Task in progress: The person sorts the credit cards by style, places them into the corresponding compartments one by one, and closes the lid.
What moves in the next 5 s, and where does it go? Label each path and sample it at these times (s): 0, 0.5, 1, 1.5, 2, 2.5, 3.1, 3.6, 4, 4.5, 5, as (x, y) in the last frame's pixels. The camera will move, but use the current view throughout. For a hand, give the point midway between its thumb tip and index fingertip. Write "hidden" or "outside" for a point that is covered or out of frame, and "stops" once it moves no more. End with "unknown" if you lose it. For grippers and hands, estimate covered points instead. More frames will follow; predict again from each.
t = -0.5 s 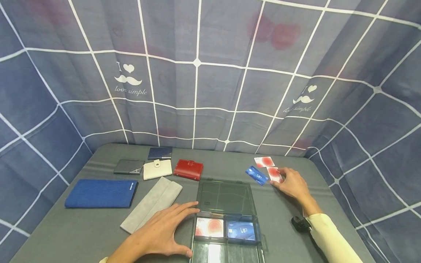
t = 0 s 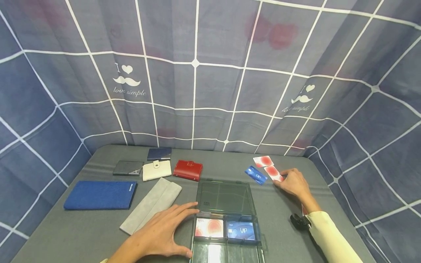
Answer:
red and white card: (274, 174) (273, 174) (271, 175) (269, 175) (247, 185) (225, 209) (215, 226) (210, 228) stops
right hand: (278, 180) (278, 181) (277, 182) (275, 180) (252, 192) (230, 216) (220, 229) (217, 229) (218, 229) (245, 200) (264, 170)

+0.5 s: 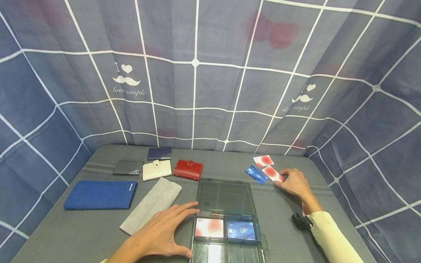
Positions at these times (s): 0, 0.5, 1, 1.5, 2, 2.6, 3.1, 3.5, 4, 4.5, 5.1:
red and white card: (273, 174) (272, 175) (270, 175) (247, 186) (225, 210) (215, 227) (210, 230) stops
right hand: (278, 180) (277, 181) (275, 180) (252, 192) (230, 216) (220, 229) (217, 230) (218, 229) (245, 200) (264, 170) (266, 164)

